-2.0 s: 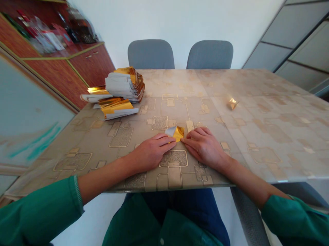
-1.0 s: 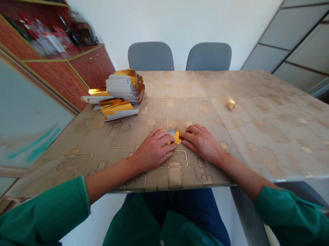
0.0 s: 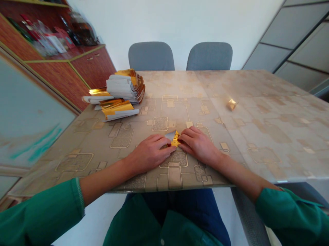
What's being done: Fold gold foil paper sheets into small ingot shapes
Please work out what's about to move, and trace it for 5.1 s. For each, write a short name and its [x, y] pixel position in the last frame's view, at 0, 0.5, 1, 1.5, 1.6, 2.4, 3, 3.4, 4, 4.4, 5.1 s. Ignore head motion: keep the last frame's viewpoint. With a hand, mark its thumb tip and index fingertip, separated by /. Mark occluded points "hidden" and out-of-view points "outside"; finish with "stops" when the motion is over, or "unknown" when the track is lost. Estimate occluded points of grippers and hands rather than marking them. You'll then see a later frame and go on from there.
folded gold foil paper ingot: [174, 139] [173, 141] [171, 142] [169, 137] stops
left hand: [171, 152]/[176, 149] [169, 147]/[169, 147] [166, 143]/[165, 146] [165, 141]/[165, 141] [165, 140]/[165, 140] [163, 136]/[161, 138] [166, 139]/[172, 137] [164, 139]/[171, 137] [156, 142]/[169, 141] [164, 139]/[171, 138] [159, 156]/[168, 139]
right hand: [178, 144]/[179, 143] [180, 148]/[178, 148] [177, 145]/[173, 143] [175, 142]/[173, 143] [175, 140]/[174, 143] [174, 136]/[172, 132] [172, 137]/[169, 134] [174, 139]/[170, 135] [178, 148]/[173, 145] [171, 134]/[171, 135] [169, 137]/[172, 137]

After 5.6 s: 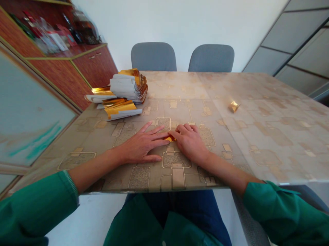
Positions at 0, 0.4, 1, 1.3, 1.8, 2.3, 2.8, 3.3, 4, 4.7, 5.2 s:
folded gold foil paper ingot: [170, 138] [170, 139] [172, 139] [167, 138] [165, 134] [171, 135] [171, 135] [173, 132] [171, 121] [170, 119] [172, 122]
left hand: [162, 159]/[170, 143] [157, 160]/[167, 141] [161, 155]/[169, 144] [157, 147]/[163, 141] [161, 138]/[165, 136] [164, 135]/[167, 136] [164, 134]/[167, 135] [167, 127]/[171, 129] [169, 122]/[168, 121] [173, 122]/[169, 121] [172, 124]/[169, 122]
right hand: [175, 137]/[171, 135] [178, 145]/[172, 137] [177, 142]/[173, 137] [177, 142]/[173, 136] [170, 139]/[168, 137] [178, 134]/[172, 136] [178, 135]/[176, 137] [188, 129]/[187, 131] [174, 126]/[174, 124] [173, 126]/[174, 124] [174, 126]/[177, 121]

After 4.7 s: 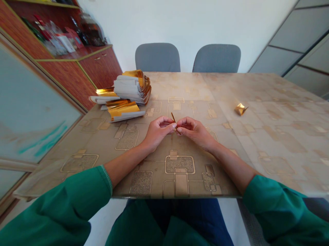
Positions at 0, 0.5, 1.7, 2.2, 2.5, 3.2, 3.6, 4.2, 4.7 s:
left hand: [177, 125]/[173, 124] [176, 127]/[172, 125] [174, 129]/[176, 120] [175, 129]/[178, 122] [177, 129]/[173, 120] [177, 133]/[178, 134] stops
right hand: [177, 129]/[178, 127] [178, 129]/[181, 124] [179, 131]/[176, 135] [178, 132]/[177, 135] stops

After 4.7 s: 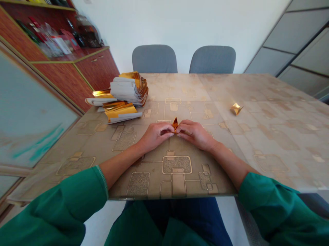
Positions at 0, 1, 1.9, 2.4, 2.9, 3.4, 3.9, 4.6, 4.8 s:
left hand: [174, 134]/[176, 134] [171, 129]/[170, 121] [173, 133]/[176, 129] [175, 137]/[176, 134] [174, 135]/[174, 136] [175, 135]/[176, 134] [174, 134]/[174, 134] [170, 125]/[169, 117] [171, 127]/[170, 118]
right hand: [177, 134]/[176, 136] [179, 127]/[180, 129] [174, 138]/[177, 134] [177, 135]/[178, 136] [178, 135]/[177, 136] [178, 133]/[178, 134] [178, 133]/[177, 133] [181, 132]/[179, 134] [181, 132]/[177, 134]

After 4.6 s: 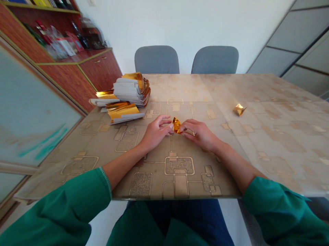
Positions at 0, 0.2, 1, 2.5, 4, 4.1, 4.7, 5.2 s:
folded gold foil paper ingot: [176, 125] [175, 126] [175, 127] [186, 89] stops
gold foil paper sheet: hidden hidden hidden [124, 111] [157, 123] [160, 122] [190, 152] [184, 140]
left hand: [173, 126]/[171, 118] [174, 128]/[172, 119] [175, 131]/[174, 122] [133, 121]/[134, 122] [142, 136]/[153, 135] [149, 135]/[156, 129] [171, 147]/[180, 146] [170, 148]/[179, 149]
right hand: [183, 133]/[181, 135] [183, 133]/[179, 135] [182, 127]/[182, 128] [189, 88]/[190, 85] [170, 117]/[172, 116] [180, 119]/[181, 119] [198, 157]/[187, 153] [188, 139]/[191, 141]

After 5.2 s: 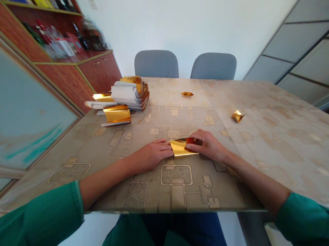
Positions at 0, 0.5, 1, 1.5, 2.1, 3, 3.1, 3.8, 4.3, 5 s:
left hand: [167, 155]/[177, 156] [166, 151]/[173, 150] [192, 187]/[191, 155] [192, 187]/[191, 157] [192, 187]/[192, 157] [189, 187]/[190, 156] [189, 188]/[190, 157] [172, 186]/[181, 161] [180, 158]/[175, 158] [182, 163]/[175, 159]
right hand: [186, 145]/[190, 148] [187, 146]/[187, 146] [186, 144]/[189, 145] [187, 141]/[190, 143] [186, 141]/[190, 143] [195, 163]/[189, 157] [195, 162]/[190, 156] [194, 162]/[190, 160] [190, 155]/[190, 157] [188, 158]/[187, 154]

